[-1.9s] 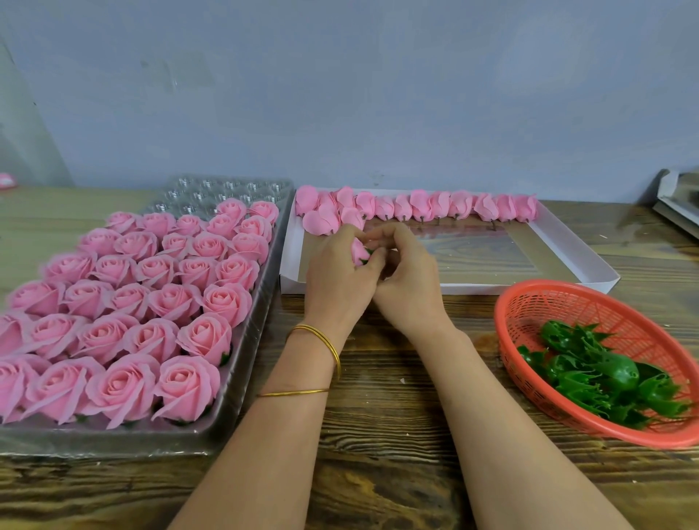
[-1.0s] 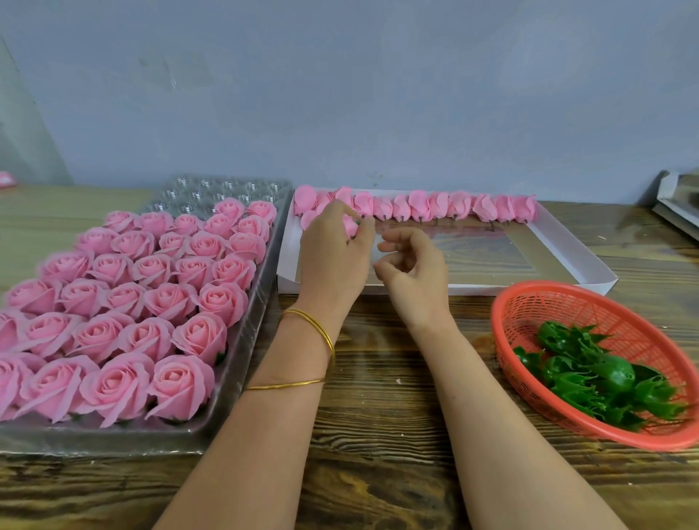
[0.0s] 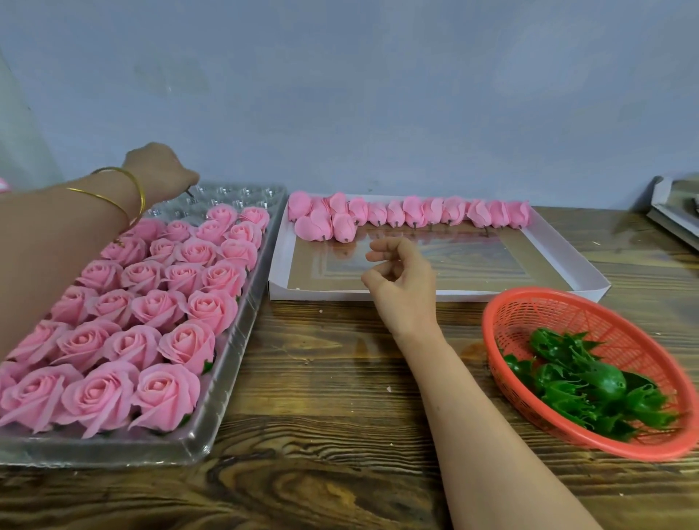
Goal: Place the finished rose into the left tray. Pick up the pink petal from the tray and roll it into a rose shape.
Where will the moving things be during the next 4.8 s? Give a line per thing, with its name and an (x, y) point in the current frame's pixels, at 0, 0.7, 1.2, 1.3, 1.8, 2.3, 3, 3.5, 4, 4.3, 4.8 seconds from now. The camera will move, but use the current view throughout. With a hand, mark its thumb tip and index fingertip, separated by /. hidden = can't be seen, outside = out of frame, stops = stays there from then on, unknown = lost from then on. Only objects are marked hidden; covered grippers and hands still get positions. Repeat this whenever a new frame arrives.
left hand: (189, 178)/(178, 192) (196, 214)/(188, 224) (199, 214)/(189, 227) (199, 215)/(191, 227) (203, 219)/(198, 222) (205, 219)/(202, 203) (353, 140)/(363, 145) (339, 242)/(343, 243) (325, 245)/(329, 242) stops
right hand: (368, 277)/(369, 250) (368, 278)/(367, 251) (368, 278)/(366, 253) (368, 279)/(365, 253) (369, 280)/(366, 254) (370, 280)/(365, 254) (369, 277)/(365, 251) (377, 246)/(377, 241) (347, 226)/(364, 229) (339, 227)/(355, 228) (335, 231)/(347, 233)

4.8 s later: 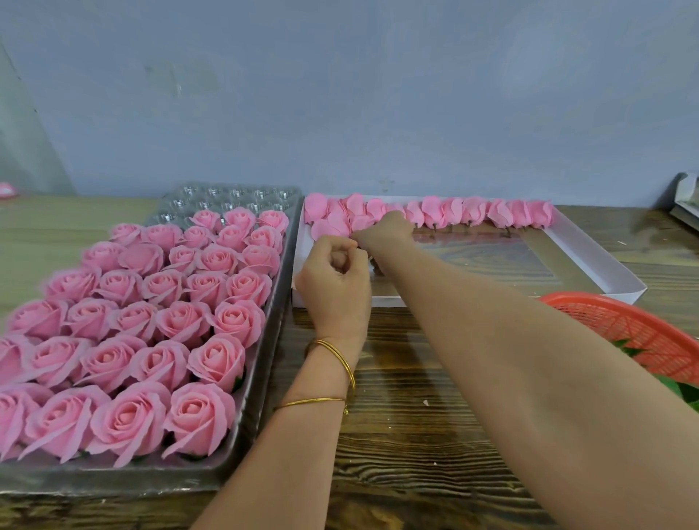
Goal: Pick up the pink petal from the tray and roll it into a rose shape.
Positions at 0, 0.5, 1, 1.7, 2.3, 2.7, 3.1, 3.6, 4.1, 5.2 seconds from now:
pink rose bud: (363, 226) (379, 223) (380, 221) (377, 249) (391, 263) (390, 269) (378, 258) (379, 256) (376, 260) (374, 259)
left hand: (355, 249)/(361, 247) (352, 249)/(358, 248) (352, 237)/(349, 230) (417, 253)/(412, 247) (421, 264)/(408, 248) (408, 273)/(409, 266) (404, 248)/(389, 247) (406, 252)/(399, 244) (410, 256)/(406, 253) (405, 245)/(411, 248)
right hand: (353, 234)/(366, 236) (373, 215)/(382, 232) (375, 234)/(388, 248) (382, 286)/(398, 255) (396, 245)/(394, 245) (387, 258)/(392, 246) (405, 275)/(389, 259) (372, 296)/(385, 246) (381, 297)/(377, 251) (370, 304)/(373, 253)

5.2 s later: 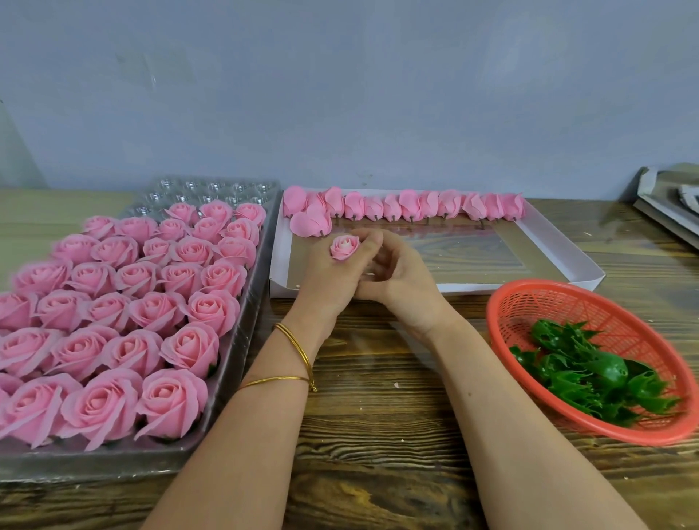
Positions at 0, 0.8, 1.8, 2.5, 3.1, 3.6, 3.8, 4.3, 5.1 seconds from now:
left hand: (377, 235)/(382, 238) (381, 235)/(389, 249) (372, 235)/(380, 237) (380, 234)/(382, 241) (378, 236)/(374, 257) (377, 235)/(376, 249) (383, 241)/(379, 265) (367, 223)/(368, 263) (370, 228)/(379, 257)

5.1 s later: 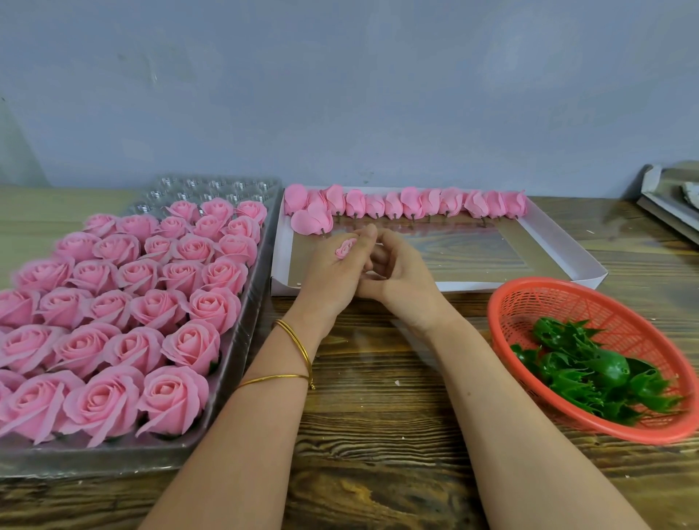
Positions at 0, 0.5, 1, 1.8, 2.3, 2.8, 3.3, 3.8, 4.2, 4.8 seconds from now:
left hand: (371, 226)/(380, 255) (386, 247)/(386, 254) (372, 228)/(372, 265) (374, 230)/(378, 247) (384, 239)/(383, 263) (378, 232)/(385, 254) (356, 213)/(357, 245) (369, 217)/(370, 246) (374, 219)/(373, 244) (372, 215)/(376, 246)
right hand: (342, 289)/(349, 244) (346, 289)/(354, 237) (347, 290)/(352, 243) (359, 276)/(359, 235) (353, 246)/(359, 234) (348, 251)/(356, 237) (357, 278)/(347, 255) (349, 277)/(349, 256) (346, 279)/(336, 256) (344, 282)/(347, 255)

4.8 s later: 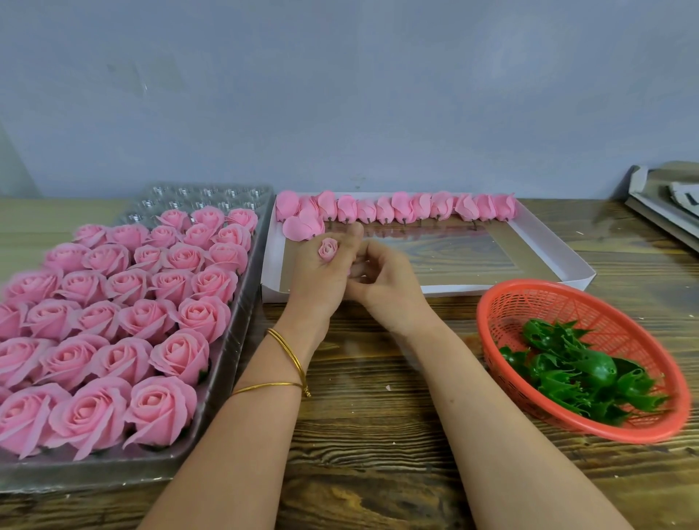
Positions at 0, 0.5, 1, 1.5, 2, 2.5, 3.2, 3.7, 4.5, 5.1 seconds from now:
pink rose bud: (328, 249) (328, 249) (335, 252) (332, 251) (334, 248) (339, 254) (344, 261) (345, 259) (326, 247) (325, 248)
left hand: (360, 221)/(365, 251) (356, 222)/(365, 251) (369, 233)/(371, 243) (357, 228)/(366, 265) (368, 231)/(370, 248) (361, 236)/(366, 261) (371, 242)/(375, 263) (368, 242)/(379, 261) (354, 216)/(361, 257) (361, 223)/(353, 261)
right hand: (334, 288)/(337, 261) (339, 290)/(331, 259) (342, 291)/(333, 256) (334, 292)/(336, 256) (340, 285)/(330, 254) (350, 243)/(346, 246) (334, 259)/(344, 242) (336, 257)/(336, 249) (332, 286)/(338, 262) (334, 287)/(324, 265)

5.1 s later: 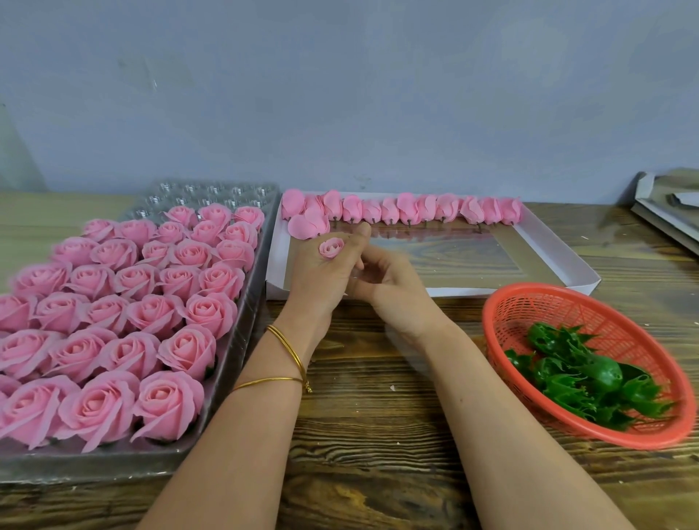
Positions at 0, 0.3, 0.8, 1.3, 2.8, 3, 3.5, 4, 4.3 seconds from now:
left hand: (368, 223)/(360, 261) (354, 210)/(360, 257) (368, 220)/(363, 257) (365, 219)/(368, 254) (359, 216)/(359, 266) (367, 220)/(368, 252) (371, 227)/(362, 264) (355, 212)/(360, 255) (372, 231)/(373, 248)
right hand: (340, 286)/(330, 265) (330, 287)/(336, 253) (335, 279)/(328, 261) (339, 288)/(345, 263) (334, 289)/(342, 261) (337, 291)/(338, 262) (340, 283)/(330, 265) (335, 292)/(341, 266) (341, 281)/(331, 248)

